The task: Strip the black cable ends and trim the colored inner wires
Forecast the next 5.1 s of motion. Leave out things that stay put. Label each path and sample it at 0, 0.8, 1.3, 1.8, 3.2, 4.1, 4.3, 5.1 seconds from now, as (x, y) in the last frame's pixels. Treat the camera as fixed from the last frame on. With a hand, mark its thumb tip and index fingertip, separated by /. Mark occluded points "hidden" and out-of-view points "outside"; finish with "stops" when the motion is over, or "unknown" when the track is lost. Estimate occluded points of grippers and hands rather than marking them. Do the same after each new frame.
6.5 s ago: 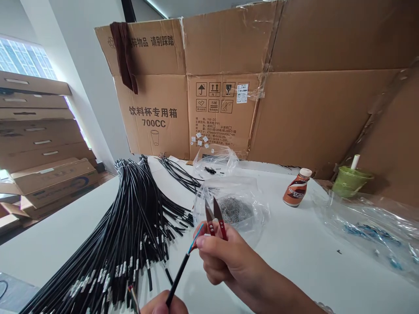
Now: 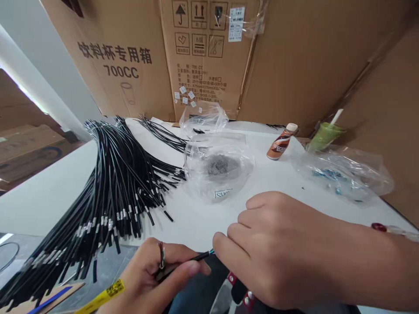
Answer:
red-handled thread snips: (236, 295) (254, 276) (249, 294) (253, 296) (245, 261) (255, 253) (248, 271) (254, 273)
black cable with colored inner wires: (196, 258) (218, 288) (231, 307) (235, 306) (232, 306) (233, 280) (198, 283) (208, 247)
right hand: (233, 256)/(245, 269) (259, 286)/(252, 292) (259, 308)/outside outside outside (264, 293)/(257, 288) (259, 274)/(268, 280) (262, 265)/(293, 281)

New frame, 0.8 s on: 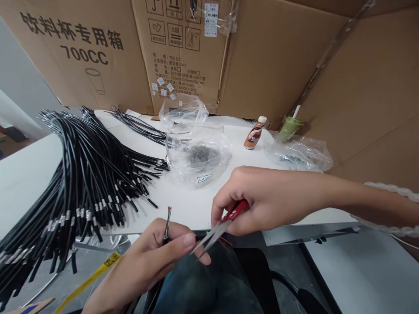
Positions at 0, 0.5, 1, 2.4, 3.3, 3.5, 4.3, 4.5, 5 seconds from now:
red-handled thread snips: (223, 224) (217, 231) (219, 231) (214, 211) (224, 210) (219, 223) (221, 220) (210, 226) (230, 224)
black cable with colored inner wires: (195, 240) (204, 246) (207, 245) (206, 245) (208, 234) (178, 240) (187, 215) (180, 231) (180, 221)
left hand: (198, 233)/(201, 266) (203, 238)/(208, 283) (204, 239)/(207, 290) (200, 234)/(198, 282) (209, 234)/(206, 259) (204, 228)/(204, 253) (193, 214)/(197, 234) (201, 228)/(190, 255) unknown
right hand: (226, 228)/(221, 235) (224, 240)/(245, 235) (228, 248)/(250, 237) (235, 259)/(244, 236) (229, 232)/(225, 233) (227, 224)/(233, 227) (228, 215)/(248, 218) (222, 203)/(226, 210) (203, 211)/(196, 207)

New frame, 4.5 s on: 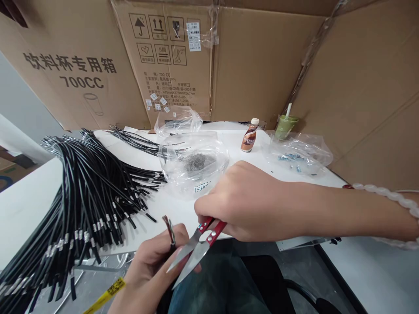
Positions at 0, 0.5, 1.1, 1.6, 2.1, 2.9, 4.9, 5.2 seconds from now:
red-handled thread snips: (202, 240) (223, 236) (213, 228) (224, 202) (222, 194) (239, 201) (229, 209) (234, 207)
black cable with colored inner wires: (173, 248) (173, 237) (172, 225) (181, 223) (185, 225) (189, 225) hidden (194, 227)
right hand: (214, 214)/(218, 221) (195, 225)/(188, 220) (177, 219)/(180, 221) (186, 216)/(180, 216) (190, 217)/(187, 218) (211, 201)/(205, 193) (216, 217)/(233, 205) (216, 213)/(238, 210)

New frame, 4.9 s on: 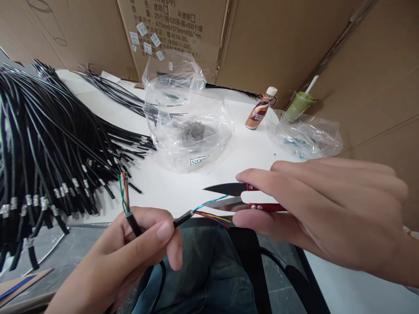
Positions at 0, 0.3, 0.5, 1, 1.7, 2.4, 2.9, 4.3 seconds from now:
red-handled thread snips: (247, 197) (258, 196) (254, 159) (235, 204) (254, 191) (221, 193) (234, 199) (195, 218)
black cable with colored inner wires: hidden (184, 211) (192, 213) (192, 213) (207, 219) (192, 262) (181, 249) (167, 244)
right hand: (234, 213)/(247, 190) (236, 207)/(253, 198) (217, 199)/(235, 192) (182, 219)/(198, 218) (208, 202)/(207, 204) (178, 217)/(159, 242) (209, 199)/(186, 202) (193, 189)/(195, 211)

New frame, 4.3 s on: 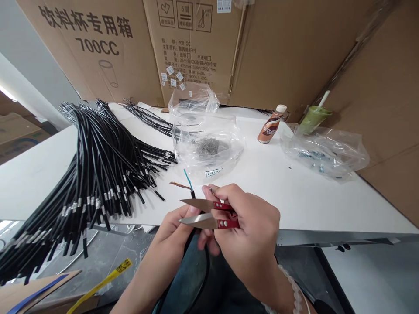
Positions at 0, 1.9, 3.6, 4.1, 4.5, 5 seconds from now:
red-handled thread snips: (213, 215) (275, 234) (217, 172) (278, 219) (317, 253) (343, 281)
black cable with colored inner wires: (192, 234) (203, 214) (187, 242) (188, 241) (188, 263) (193, 291)
left hand: (203, 203)/(202, 241) (200, 215)/(204, 234) unknown
right hand: (212, 192)/(214, 210) (226, 208)/(228, 204) (190, 222)/(212, 222) (224, 241)/(224, 242) (223, 266)/(229, 269) (239, 299)/(263, 292)

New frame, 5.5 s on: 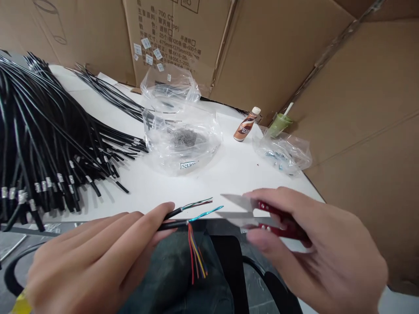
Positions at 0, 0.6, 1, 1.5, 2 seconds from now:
red-handled thread snips: (261, 216) (240, 225) stops
right hand: (248, 230)/(246, 204) (224, 235)/(233, 208) (225, 235)/(234, 210) (223, 236)/(234, 210) (221, 236)/(234, 211)

